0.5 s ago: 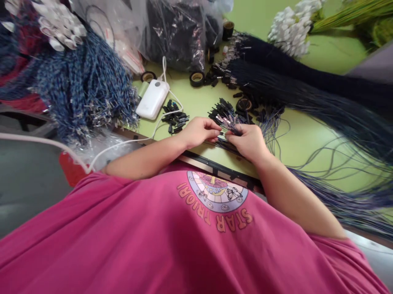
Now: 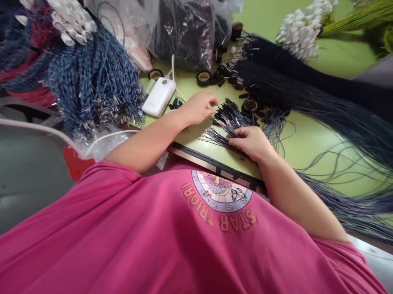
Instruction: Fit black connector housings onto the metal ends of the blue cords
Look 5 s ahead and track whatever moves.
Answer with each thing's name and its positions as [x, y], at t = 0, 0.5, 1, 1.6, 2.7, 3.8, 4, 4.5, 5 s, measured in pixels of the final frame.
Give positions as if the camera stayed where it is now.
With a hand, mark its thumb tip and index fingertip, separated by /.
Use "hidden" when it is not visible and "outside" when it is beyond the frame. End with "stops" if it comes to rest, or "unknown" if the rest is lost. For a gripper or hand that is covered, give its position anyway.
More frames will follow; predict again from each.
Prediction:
bunch of blue cords with metal ends: [228, 131] [231, 129] [233, 129] [232, 133] [234, 128] [248, 119] [253, 117] stops
black connector housing: hidden hidden [216, 129] [225, 138] [221, 143] [228, 133] [231, 129] stops
left hand: [214, 114]/[218, 109] [190, 114]/[194, 113] [216, 134]/[220, 126] [224, 139]/[225, 136] [218, 147]/[220, 144] [224, 136]/[226, 131] [227, 131]/[228, 125] stops
right hand: [228, 142]/[227, 143] [228, 141]/[230, 142] [230, 138]/[237, 142] [228, 141]/[232, 145] [230, 139]/[227, 139] [241, 133]/[239, 133] [244, 129]/[248, 131] stops

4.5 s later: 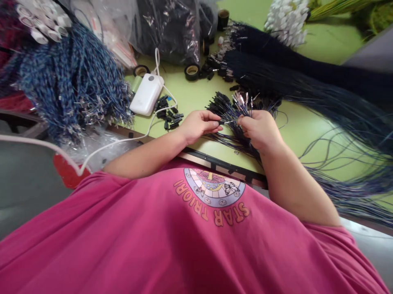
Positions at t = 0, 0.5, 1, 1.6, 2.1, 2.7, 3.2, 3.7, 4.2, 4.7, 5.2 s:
bunch of blue cords with metal ends: [244, 109] [243, 109] [241, 109] [225, 120] [224, 121] [233, 120] [233, 120] [232, 120] [230, 121] [227, 123] [230, 115]
black connector housing: [221, 122] [221, 122] [221, 102] hidden hidden hidden hidden hidden hidden hidden hidden
black connector housing: hidden hidden hidden hidden [195, 107] [212, 124] [207, 121] [207, 122] [209, 126] [213, 128] [202, 137]
left hand: [218, 124]/[219, 119] [219, 124]/[219, 120] [218, 115]/[222, 112] [183, 111]/[184, 107] [194, 111]/[197, 109] [213, 128]/[215, 123] [208, 124]/[209, 119] [208, 126]/[210, 120] [210, 129]/[212, 125] [214, 131]/[216, 126] [203, 141]/[206, 138]
right hand: [238, 121]/[242, 125] [234, 121]/[241, 127] [234, 120]/[234, 124] [224, 128]/[223, 131] [224, 130]/[220, 128] [225, 130]/[225, 131] [224, 129]/[224, 131] [223, 130]/[222, 132] [221, 130]/[222, 133] [219, 129]/[224, 135] [224, 126]/[224, 128]

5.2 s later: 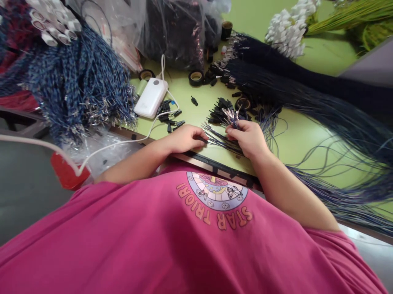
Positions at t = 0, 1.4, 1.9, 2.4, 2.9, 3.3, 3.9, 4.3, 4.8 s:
bunch of blue cords with metal ends: [233, 121] [231, 121] [230, 123] [230, 125] [219, 135] [227, 124] [231, 124] [229, 124] [226, 126]
black connector housing: [204, 140] [215, 127] hidden hidden hidden hidden hidden hidden hidden
black connector housing: [194, 100] [194, 100] [194, 100] [194, 100] [197, 102] [200, 104] [215, 129] [217, 131] [218, 134]
left hand: [206, 145]/[208, 142] [217, 129]/[219, 125] unknown

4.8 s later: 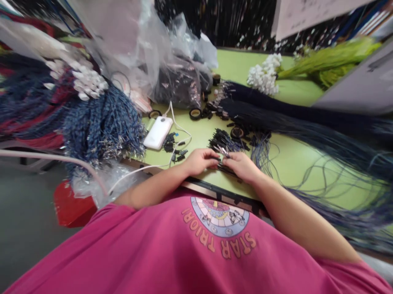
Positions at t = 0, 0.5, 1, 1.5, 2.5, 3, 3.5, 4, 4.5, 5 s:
bunch of blue cords with metal ends: [225, 154] [229, 148] [224, 156] [238, 146] [239, 147] [235, 150] [242, 144] [237, 150] [243, 143] [215, 172]
black connector housing: [219, 161] [209, 168] [210, 173] [220, 153] [219, 154] [220, 155] [220, 156] [221, 158] [220, 154] [221, 136]
left hand: [220, 163]/[220, 158] [213, 172]/[214, 170] [212, 177]/[213, 175] [221, 156]/[221, 153] [219, 155]/[220, 151] [221, 159]/[222, 154] [220, 159]/[220, 154] [221, 161]/[222, 155] [219, 155]/[219, 153] [219, 141]/[223, 137]
right hand: [224, 161]/[225, 166] [225, 156]/[225, 158] [223, 161]/[223, 164] [230, 154]/[231, 155] [232, 155]/[232, 157] [229, 157]/[228, 159] [234, 153]/[231, 156] [229, 159]/[229, 160] [235, 152]/[234, 152] [219, 173]/[218, 174]

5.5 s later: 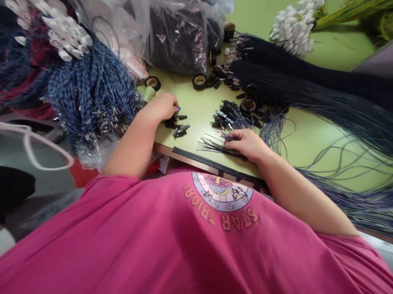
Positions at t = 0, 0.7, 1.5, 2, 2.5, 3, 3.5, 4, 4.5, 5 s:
bunch of blue cords with metal ends: [228, 136] [236, 129] [238, 125] [238, 124] [240, 124] [239, 127] [239, 128] [236, 129] [232, 129] [220, 144]
black connector housing: hidden [219, 131] [219, 131] [223, 131] [218, 129] [219, 128] [221, 131] [221, 131] [223, 133] [225, 111]
left hand: [177, 111]/[176, 109] [219, 133]/[223, 130] [218, 136]/[218, 130] [221, 134]/[221, 130] [217, 130]/[217, 126] [218, 130]/[218, 127] [220, 133]/[221, 129] [221, 134]/[221, 130] [224, 137]/[223, 133] [223, 117]/[227, 114]
right hand: [225, 145]/[225, 145] [229, 138]/[230, 138] [231, 133]/[234, 139] [231, 133]/[233, 132] [236, 133]/[233, 133] [232, 135]/[232, 138] [232, 136]/[232, 139] [235, 135]/[236, 142] [228, 136]/[234, 144] [223, 145]/[222, 146]

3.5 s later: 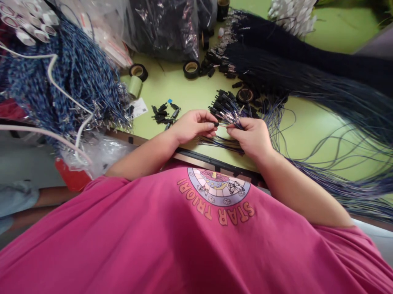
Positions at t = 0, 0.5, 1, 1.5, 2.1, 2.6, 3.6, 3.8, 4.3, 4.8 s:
bunch of blue cords with metal ends: [235, 121] [233, 122] [228, 122] [215, 138] [223, 126] [230, 120] [231, 121] [231, 121] [232, 118] [238, 118]
black connector housing: [216, 124] [216, 124] [218, 126] [220, 102] hidden hidden hidden hidden hidden hidden
black connector housing: hidden hidden hidden hidden [170, 101] [202, 112] [219, 127] [219, 128] [215, 124] [211, 121]
left hand: [215, 126]/[216, 122] [216, 128]/[216, 124] [220, 131]/[219, 126] [218, 109]/[222, 106] [171, 105]/[174, 99] [198, 118]/[207, 108] [218, 129]/[217, 125] [220, 129]/[218, 125] [216, 124]/[214, 122] [212, 120]/[209, 118]
right hand: [229, 129]/[229, 133] [231, 129]/[233, 136] [224, 130]/[231, 138] [219, 139]/[218, 140] [220, 133]/[224, 137] [224, 130]/[223, 129] [225, 128]/[226, 131] [224, 129]/[226, 132] [225, 126]/[227, 126] [234, 127]/[235, 129]

